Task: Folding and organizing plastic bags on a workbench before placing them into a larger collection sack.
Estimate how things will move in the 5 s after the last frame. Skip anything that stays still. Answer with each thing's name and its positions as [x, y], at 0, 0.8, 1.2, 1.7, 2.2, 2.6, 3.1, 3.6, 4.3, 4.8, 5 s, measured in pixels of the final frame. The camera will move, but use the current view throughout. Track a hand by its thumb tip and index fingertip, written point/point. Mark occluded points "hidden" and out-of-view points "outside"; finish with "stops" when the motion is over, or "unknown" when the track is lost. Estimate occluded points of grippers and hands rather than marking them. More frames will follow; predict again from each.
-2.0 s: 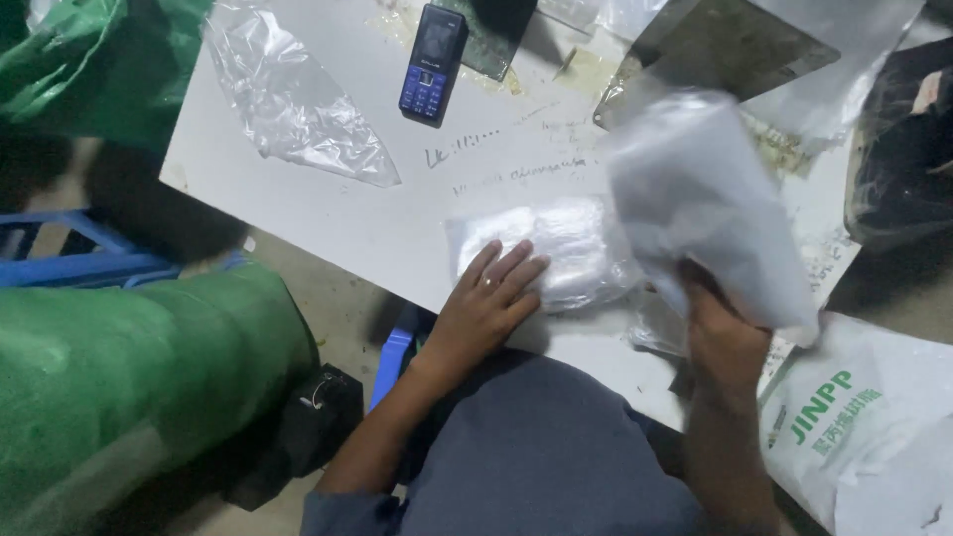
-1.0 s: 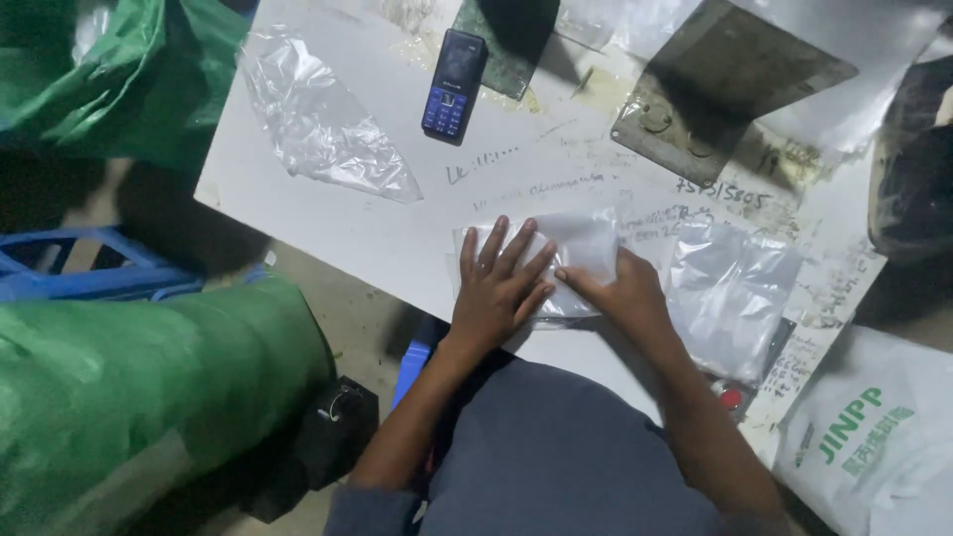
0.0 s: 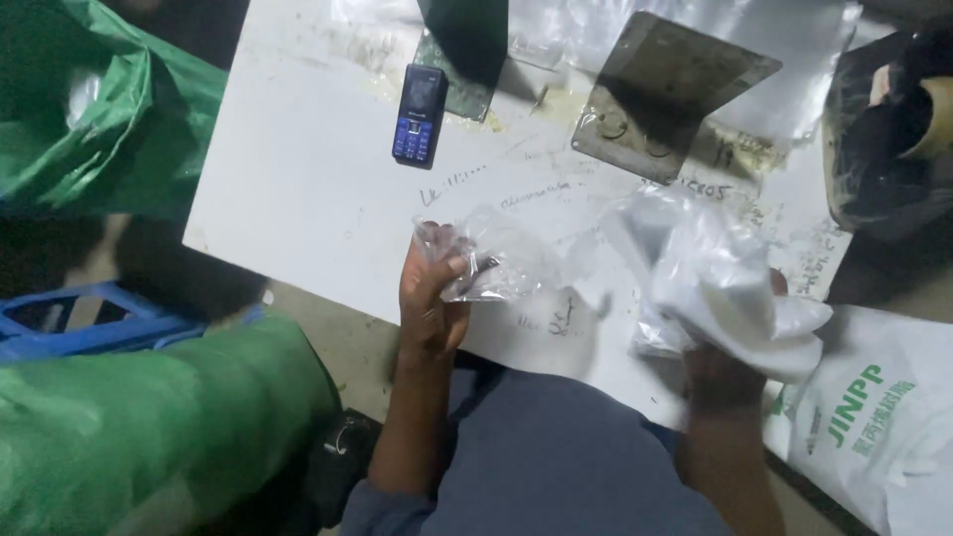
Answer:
folded stack of plastic bags: [715, 286] [561, 312] [530, 298] [561, 326] [550, 373] [665, 301] [599, 272] [610, 269] [585, 292] [575, 314] [578, 324]
single clear plastic bag: [499, 261] [466, 268] [463, 264] [450, 333] [421, 280] [524, 269] [568, 235] [609, 265] [590, 276] [581, 305] [584, 316]
left hand: [459, 254]/[440, 237] [406, 333]/[387, 294] [385, 296]/[401, 294] [395, 314]/[389, 323] [485, 321]/[471, 314] [553, 256]/[558, 259] [639, 279]/[636, 272] [689, 345]/[701, 332] [574, 261]/[580, 231] [559, 260]/[555, 254] [563, 265]/[577, 257]
right hand: [596, 293]/[594, 267] [592, 337]/[584, 303] [545, 343]/[546, 306] [578, 347]/[580, 315] [584, 375]/[539, 326] [567, 379]/[581, 310] [587, 298]/[613, 291] [654, 299]/[639, 255] [593, 323]/[599, 287] [570, 318]/[587, 279] [581, 312]/[589, 284]

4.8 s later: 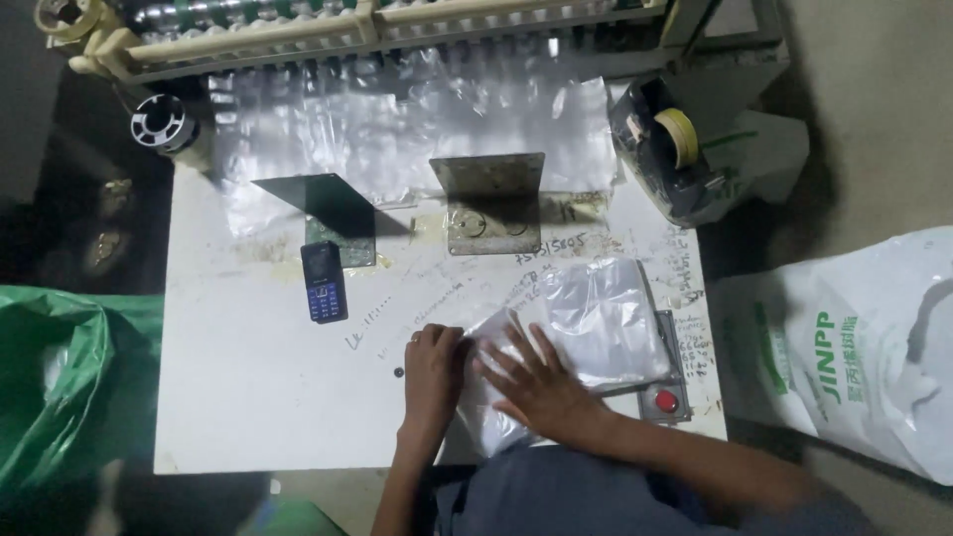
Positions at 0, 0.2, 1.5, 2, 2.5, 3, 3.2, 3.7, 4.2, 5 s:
folded stack of plastic bags: [499, 390] [505, 398] [472, 394] [481, 360] [492, 346] [583, 359] [603, 322] [721, 315] outside hidden
sealed pack of plastic bags: [600, 323] [600, 323] [600, 323] [600, 323] [600, 323] [600, 323] [607, 336] [699, 328] outside hidden
left hand: [471, 349]/[466, 345] [472, 352]/[479, 341] [454, 401]/[435, 406] [495, 376]/[489, 394] [539, 382]/[534, 390] [521, 337]/[506, 327] [566, 333]/[538, 316] [576, 349]/[560, 322] [575, 332]/[568, 319] [551, 322]/[551, 318]
right hand: [496, 395]/[487, 358] [505, 385]/[496, 359] [647, 220]/[651, 213] [724, 197]/[736, 219] [550, 372]/[560, 384] [586, 352]/[603, 352] [600, 319]/[651, 293] [730, 328]/[750, 307] outside [935, 315]/[940, 320]

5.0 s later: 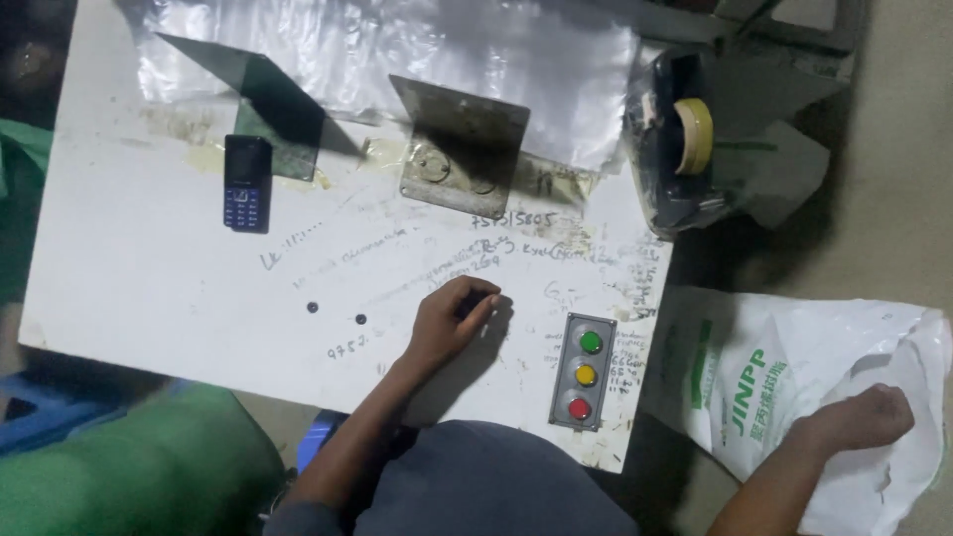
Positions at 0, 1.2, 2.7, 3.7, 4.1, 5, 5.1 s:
stack of translucent plastic bags: [514, 82] [571, 50] [464, 404] [473, 308] [483, 345] [465, 353] [433, 367]
stack of translucent plastic bags: [261, 45] [76, 4] [238, 278] stops
single clear plastic bag: hidden hidden hidden hidden hidden [304, 320] [324, 306]
left hand: [494, 300]/[496, 295] [80, 11]/[100, 16] [415, 410]/[418, 424] [426, 340]/[440, 339] [417, 365]/[416, 348] [305, 328]/[299, 336] [350, 334]/[339, 343]
right hand: [873, 389]/[875, 396] [576, 93]/[605, 82] [469, 420]/[461, 380] [439, 369]/[448, 327] [449, 382]/[465, 340] [414, 387]/[435, 364] [394, 392]/[413, 374]

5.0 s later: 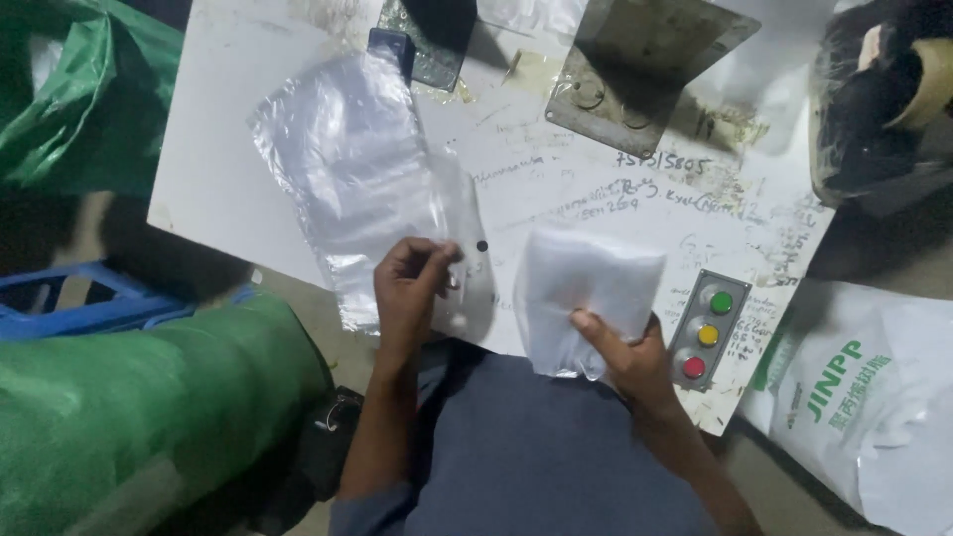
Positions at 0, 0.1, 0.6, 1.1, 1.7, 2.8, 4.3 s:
stack of translucent plastic bags: [591, 298] [557, 308] [627, 293] [623, 294] [616, 311] [607, 267] [582, 257]
stack of translucent plastic bags: [345, 186] [345, 186] [345, 186] [345, 186] [345, 186] [345, 186] [547, 339]
single clear plastic bag: [454, 238] [476, 228] [539, 254] [580, 270] [589, 242] [632, 260] [598, 247]
left hand: [456, 247]/[447, 254] [498, 260]/[482, 268] [534, 238]/[532, 243] [550, 220]/[556, 243] [608, 297]/[604, 288] [586, 267]/[582, 217] [508, 370]/[522, 364]
right hand: [570, 321]/[586, 302] [548, 323]/[560, 309] [603, 301]/[622, 290] [612, 305]/[632, 294] [629, 312]/[619, 275] [596, 259]/[633, 212] [628, 351]/[629, 312]

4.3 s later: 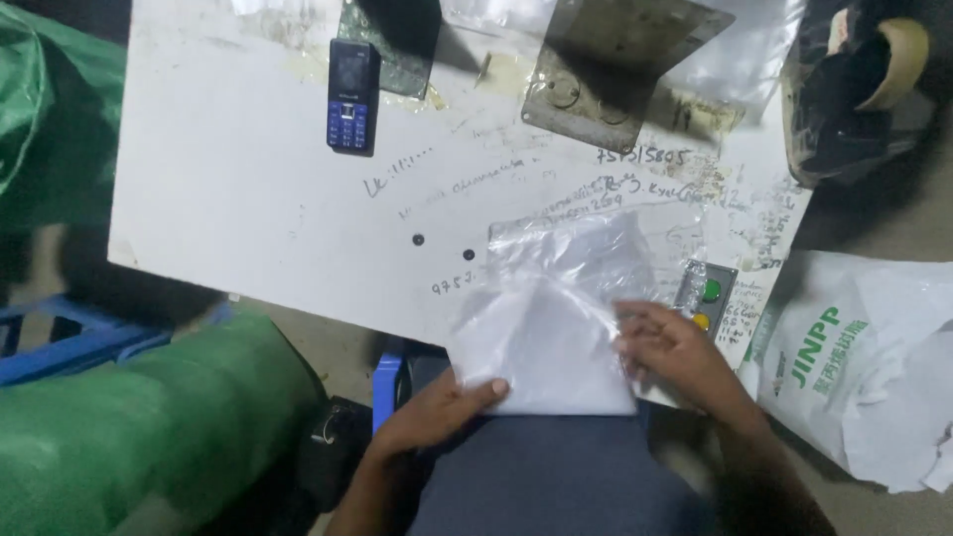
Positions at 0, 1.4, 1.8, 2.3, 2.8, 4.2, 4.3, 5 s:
stack of translucent plastic bags: [573, 256] [573, 256] [604, 301] [567, 278] [572, 283] hidden hidden hidden
stack of translucent plastic bags: [539, 345] [629, 245] [763, 207] [745, 210] [579, 267] [612, 299] [619, 300] [612, 290]
single clear plastic bag: [596, 253] [596, 253] [615, 309] [591, 288] [578, 284] hidden hidden hidden
left hand: [504, 389]/[517, 378] [566, 282]/[552, 242] [563, 306]/[544, 265] [530, 306]/[541, 292] [568, 284]/[573, 243] outside outside [418, 177]/[422, 178]
right hand: [620, 353]/[618, 312] [631, 288]/[641, 260] [730, 259]/[779, 228] [720, 268]/[786, 247] [623, 288]/[653, 252] [613, 338]/[629, 291] [625, 348]/[639, 300] [624, 336]/[627, 279]

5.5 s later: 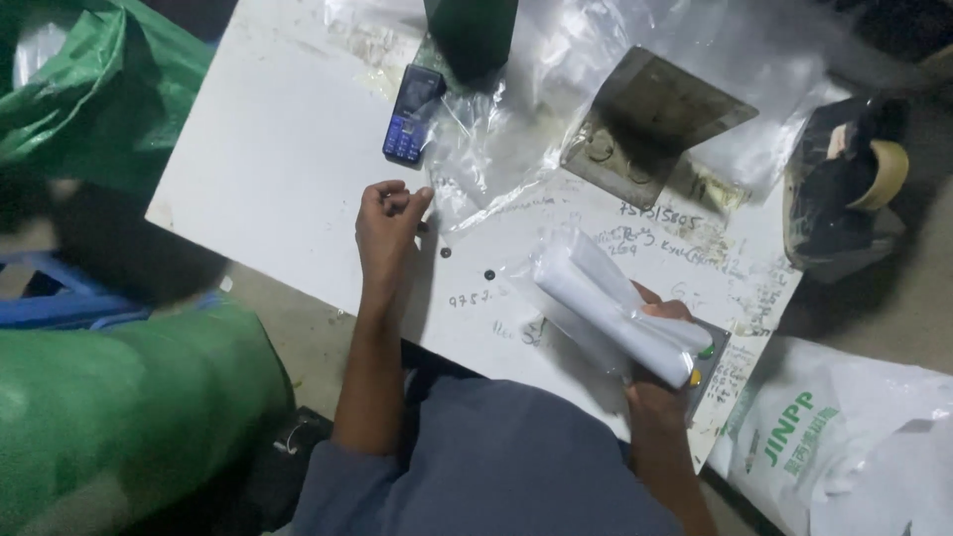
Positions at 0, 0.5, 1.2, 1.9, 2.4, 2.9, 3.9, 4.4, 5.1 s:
stack of translucent plastic bags: [610, 310] [535, 231] [555, 345] [631, 338] [663, 318] [612, 274] [591, 329] [576, 350] [577, 351]
single clear plastic bag: [484, 164] [436, 259] [352, 229] [557, 251] [626, 262] [600, 258] [597, 315] [579, 343] [579, 345]
thin transparent plastic bag: [499, 127] [476, 153] stops
left hand: [431, 191]/[401, 189] [386, 290]/[385, 291] [331, 272]/[322, 278] [594, 264]/[595, 265] [666, 314]/[664, 304] [669, 349]/[669, 338] [616, 295]/[636, 264] [583, 312]/[579, 296] [585, 308]/[579, 301]
right hand: [628, 364]/[623, 300] [559, 306]/[561, 240] [567, 351]/[578, 330] [631, 364]/[644, 343] [660, 335]/[675, 316] [622, 352]/[639, 317] [635, 302]/[657, 274] [597, 330]/[632, 268] [599, 324]/[605, 304]

